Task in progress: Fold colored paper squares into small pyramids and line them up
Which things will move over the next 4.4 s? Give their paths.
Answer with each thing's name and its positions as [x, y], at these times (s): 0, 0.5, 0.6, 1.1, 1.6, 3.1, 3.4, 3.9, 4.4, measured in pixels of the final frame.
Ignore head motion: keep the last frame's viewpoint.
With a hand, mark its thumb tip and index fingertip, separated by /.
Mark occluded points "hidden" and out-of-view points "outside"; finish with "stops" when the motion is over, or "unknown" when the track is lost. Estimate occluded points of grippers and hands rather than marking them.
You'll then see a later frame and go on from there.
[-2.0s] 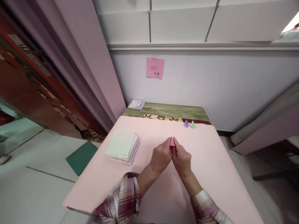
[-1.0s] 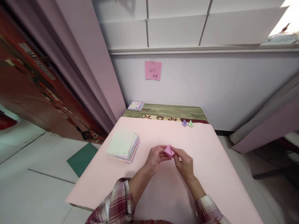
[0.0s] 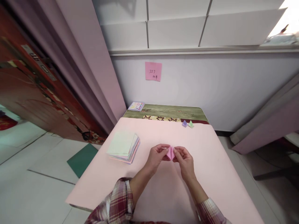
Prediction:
pink folded origami paper: [171, 154] [171, 150] [171, 151] [170, 160] [171, 160] [167, 161] [166, 160] [167, 160] [166, 163]
left hand: [171, 149]/[170, 147] [172, 154]/[169, 146] [172, 153]/[170, 146] [171, 155]/[172, 154] [172, 160]/[172, 154] [163, 164]/[166, 159] [162, 163]/[164, 162] [169, 161]/[163, 153] [169, 164]/[168, 160]
right hand: [175, 150]/[175, 149] [175, 153]/[174, 148] [176, 152]/[174, 148] [174, 156]/[172, 156] [175, 159]/[172, 155] [171, 163]/[168, 155] [169, 162]/[170, 156] [172, 162]/[173, 156] [173, 162]/[172, 156]

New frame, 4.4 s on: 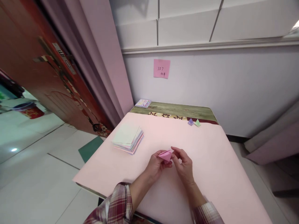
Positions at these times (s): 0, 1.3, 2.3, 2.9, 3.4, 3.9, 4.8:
pink folded origami paper: [166, 156] [165, 154] [162, 162] stops
left hand: [169, 156]/[169, 153] [165, 151]/[165, 149] [160, 166]/[163, 164] [160, 164]/[162, 164] [160, 158]/[158, 160] [161, 157]/[158, 158] [159, 157]/[160, 159]
right hand: [173, 155]/[173, 149] [171, 155]/[169, 157] [168, 163]/[165, 161] [166, 165]/[165, 164] [167, 160]/[168, 164] [167, 160]/[169, 163] [166, 159]/[168, 161]

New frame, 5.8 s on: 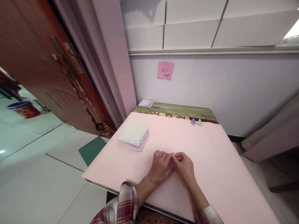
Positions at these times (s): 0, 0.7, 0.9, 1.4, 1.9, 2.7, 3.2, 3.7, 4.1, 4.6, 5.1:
left hand: [174, 165]/[175, 156] [173, 149]/[171, 149] [172, 147]/[170, 147] [169, 149]/[171, 150] [168, 153]/[171, 153] [170, 152]/[170, 153] [168, 154]/[171, 154] [171, 152]/[170, 153] [169, 150]/[167, 153] [169, 150]/[169, 150] [169, 150]/[170, 151]
right hand: [173, 155]/[175, 158] [181, 151]/[179, 151] [183, 149]/[179, 149] [177, 151]/[178, 153] [176, 157]/[172, 153] [175, 153]/[174, 154] [174, 155]/[172, 155] [175, 153]/[173, 155] [175, 152]/[175, 154] [175, 151]/[175, 150] [175, 151]/[173, 152]

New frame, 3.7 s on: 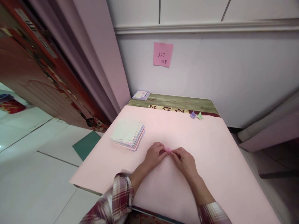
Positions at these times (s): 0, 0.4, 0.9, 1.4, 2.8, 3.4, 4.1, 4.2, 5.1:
pink folded origami paper: [169, 151] [168, 151] [168, 151] [168, 151] [169, 152] [167, 152] [169, 147] [171, 142] [177, 139]
left hand: [168, 152]/[168, 154] [166, 150]/[164, 153] [166, 150]/[166, 149] [166, 150]/[167, 151] [162, 160]/[170, 153] [165, 153]/[165, 149] [170, 147]/[166, 149] [171, 141]/[168, 144] [176, 130]/[174, 139]
right hand: [172, 153]/[170, 154] [173, 152]/[173, 154] [173, 151]/[172, 149] [172, 151]/[171, 152] [170, 152]/[173, 153] [169, 150]/[171, 154] [169, 148]/[171, 151] [170, 143]/[172, 147] [179, 134]/[180, 141]

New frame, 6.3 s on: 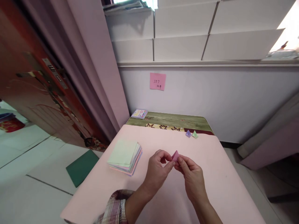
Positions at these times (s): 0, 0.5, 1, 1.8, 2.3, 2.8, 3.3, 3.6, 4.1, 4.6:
pink folded origami paper: [176, 157] [173, 160] [175, 165] [175, 168] [176, 168] [174, 165] [177, 172] [176, 176] [174, 174] [174, 165]
left hand: [175, 161]/[171, 162] [174, 159]/[174, 165] [175, 163]/[174, 168] [174, 165]/[172, 170] [176, 165]/[174, 170] [174, 162]/[173, 167] [175, 170]/[174, 175] [176, 170]/[172, 175] [176, 171]/[172, 162] [173, 164]/[171, 168]
right hand: [179, 158]/[176, 155] [180, 160]/[175, 160] [178, 163]/[175, 166] [178, 164]/[175, 165] [180, 164]/[175, 166] [182, 164]/[174, 164] [179, 170]/[178, 171] [179, 173]/[179, 177] [174, 171]/[176, 171] [176, 166]/[175, 170]

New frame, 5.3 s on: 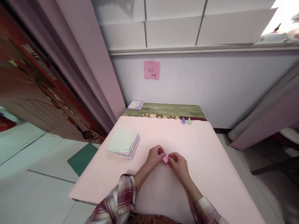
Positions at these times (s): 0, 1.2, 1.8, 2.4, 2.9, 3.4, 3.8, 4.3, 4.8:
left hand: [166, 155]/[164, 154] [165, 162]/[166, 164] [163, 159]/[164, 160] [162, 160]/[164, 160] [164, 162]/[166, 165] [164, 164]/[166, 165] [164, 165]/[166, 166] [168, 164]/[166, 166] [166, 164]/[164, 165]
right hand: [169, 156]/[169, 158] [170, 161]/[169, 162] [169, 159]/[171, 161] [169, 163]/[165, 160] [171, 163]/[166, 160] [169, 160]/[171, 162] [168, 161]/[169, 163] [172, 159]/[169, 154] [169, 159]/[166, 159]

